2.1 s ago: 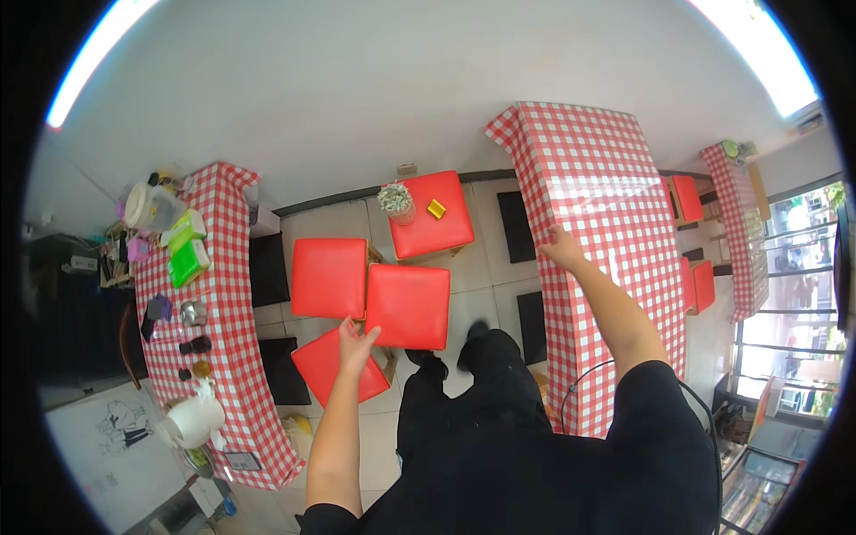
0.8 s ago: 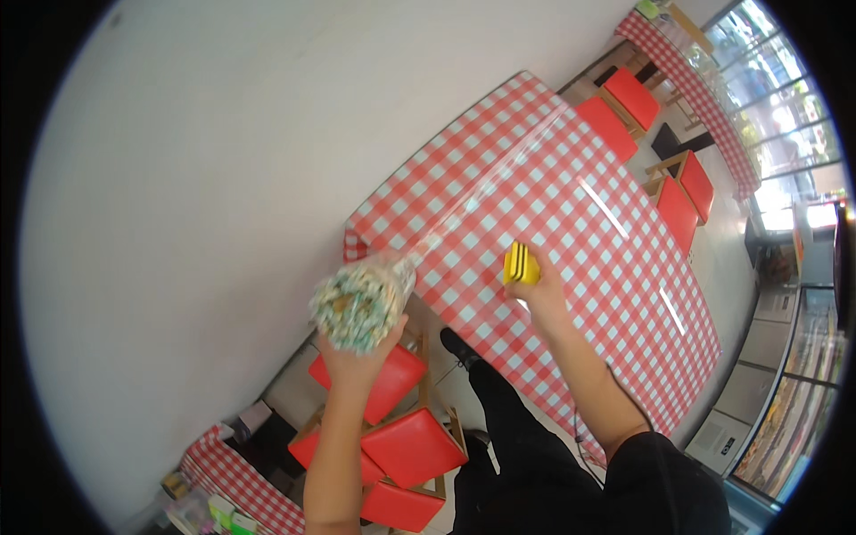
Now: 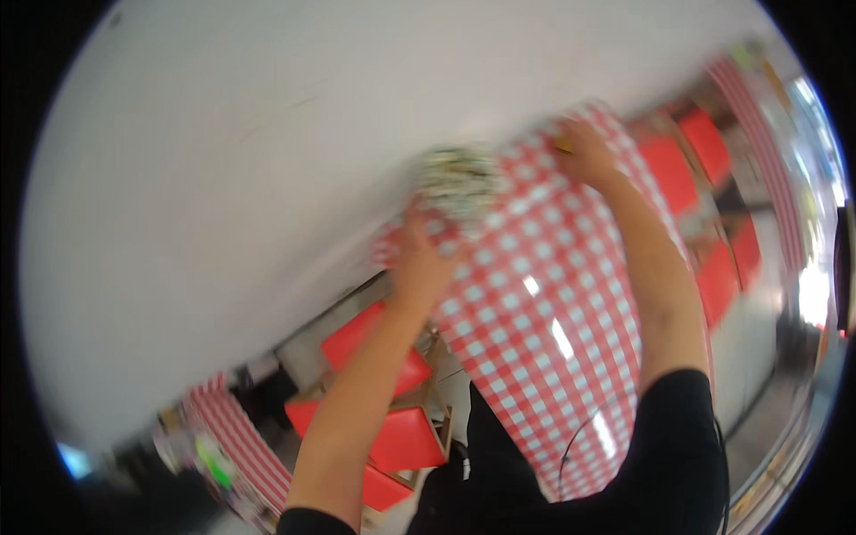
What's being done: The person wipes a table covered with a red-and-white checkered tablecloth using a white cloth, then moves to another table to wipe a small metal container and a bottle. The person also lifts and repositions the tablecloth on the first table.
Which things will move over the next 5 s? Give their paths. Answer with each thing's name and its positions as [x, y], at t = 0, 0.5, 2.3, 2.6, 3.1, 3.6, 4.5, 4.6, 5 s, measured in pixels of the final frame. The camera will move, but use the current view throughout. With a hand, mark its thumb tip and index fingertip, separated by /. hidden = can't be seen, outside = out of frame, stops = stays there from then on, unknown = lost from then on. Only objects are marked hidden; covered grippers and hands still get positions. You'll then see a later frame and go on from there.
clear container of wrapped chopsticks: [457, 187] [477, 184] stops
small yellow box: [563, 142] [587, 130] [584, 137] stops
black-capped bottle of yellow oil: [262, 522] [262, 522] outside [225, 529] [235, 488] [249, 472] outside outside outside
black-capped bottle of dark sauce: [253, 511] [253, 511] [253, 518] [268, 490] [525, 395] [565, 159] hidden hidden hidden
left hand: [470, 243]/[429, 201] [397, 451]/[393, 449] outside [224, 527]/[215, 517] [229, 487]/[218, 463] [249, 469]/[233, 449] outside outside outside
right hand: [571, 151]/[564, 128] [584, 144]/[594, 115] [268, 510]/[258, 499] [294, 476]/[282, 458] [519, 363]/[546, 340] [556, 153]/[572, 140] [301, 491]/[289, 485] [288, 518]/[275, 515] [283, 516]/[278, 516]

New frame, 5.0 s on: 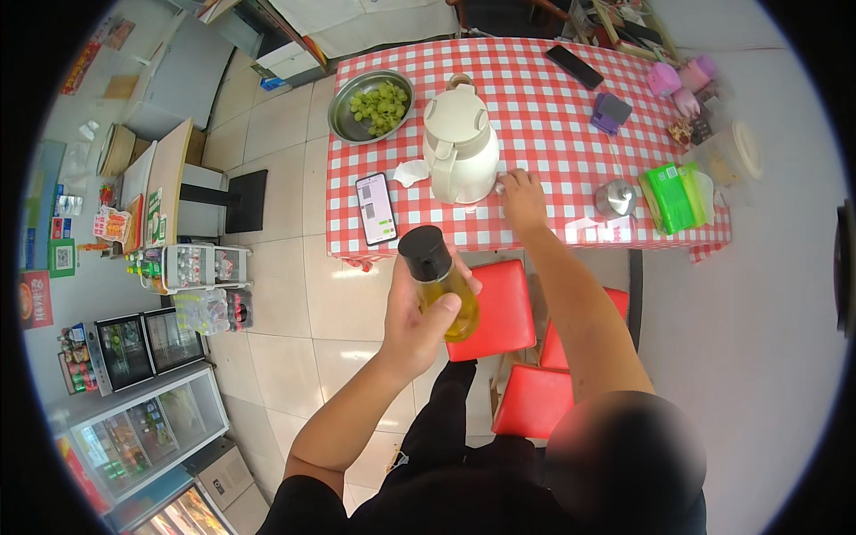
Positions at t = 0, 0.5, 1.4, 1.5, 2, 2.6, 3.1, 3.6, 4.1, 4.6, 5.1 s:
black-capped bottle of yellow oil: [440, 284] [572, 281] hidden hidden hidden hidden hidden outside outside outside outside
crumpled white wiping cloth: [503, 186] [674, 308] hidden hidden hidden hidden hidden hidden outside outside hidden
left hand: [455, 290]/[452, 252] [580, 299]/[577, 225] unknown
right hand: [505, 189]/[506, 174] [634, 312]/[668, 287] unknown

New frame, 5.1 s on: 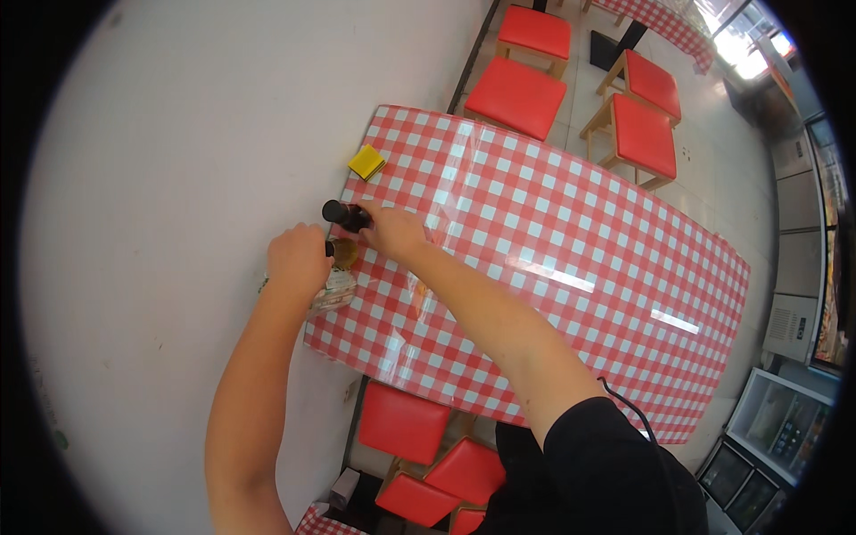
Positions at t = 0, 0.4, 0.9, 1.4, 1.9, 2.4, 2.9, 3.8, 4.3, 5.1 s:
small yellow box: [366, 162] [366, 162] [367, 146] [369, 136] stops
black-capped bottle of yellow oil: [340, 251] [330, 248] [321, 247] stops
black-capped bottle of dark sauce: [346, 215] [332, 218] stops
crumpled white wiping cloth: hidden hidden hidden hidden [406, 193] [374, 384] [449, 445] hidden hidden hidden
small jar with metal lid: outside outside outside outside outside outside outside outside outside [427, 440]
left hand: [324, 262]/[312, 248] [317, 256]/[303, 241] [319, 399]/[302, 386] [425, 512]/[414, 506] [445, 509]/[437, 503] [475, 524]/[472, 518] outside outside outside [439, 462]/[419, 443]
right hand: [364, 234]/[360, 204] [355, 226]/[351, 199] [360, 162]/[380, 131] [402, 196]/[392, 176] [417, 208]/[406, 194] [386, 378]/[371, 374] [467, 443]/[458, 425] [460, 449]/[451, 434] [431, 486]/[424, 473] [406, 400]/[401, 408]

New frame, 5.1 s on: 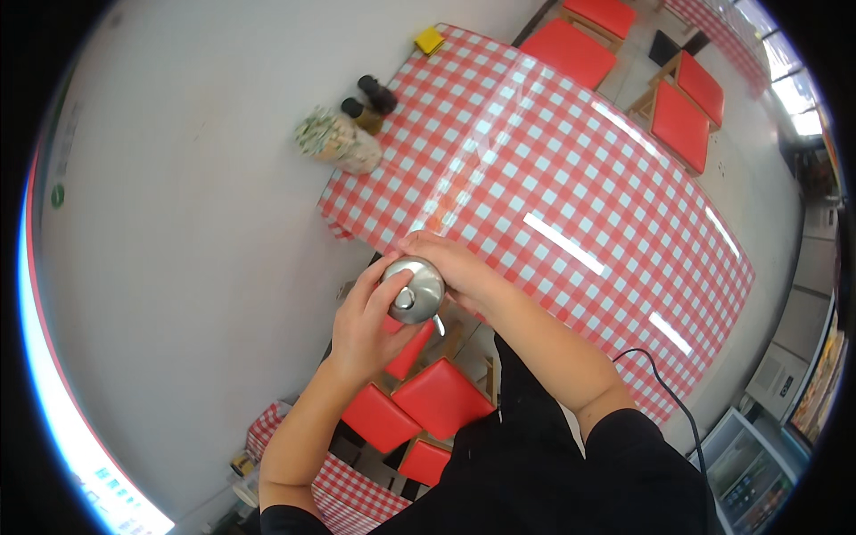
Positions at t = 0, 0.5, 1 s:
small jar with metal lid: [412, 289] [449, 117] [417, 71]
left hand: [417, 318]/[405, 272] [458, 142]/[434, 101] [433, 83]/[400, 61]
right hand: [403, 237]/[396, 251] [590, 173]/[587, 193] [592, 183]/[596, 201]

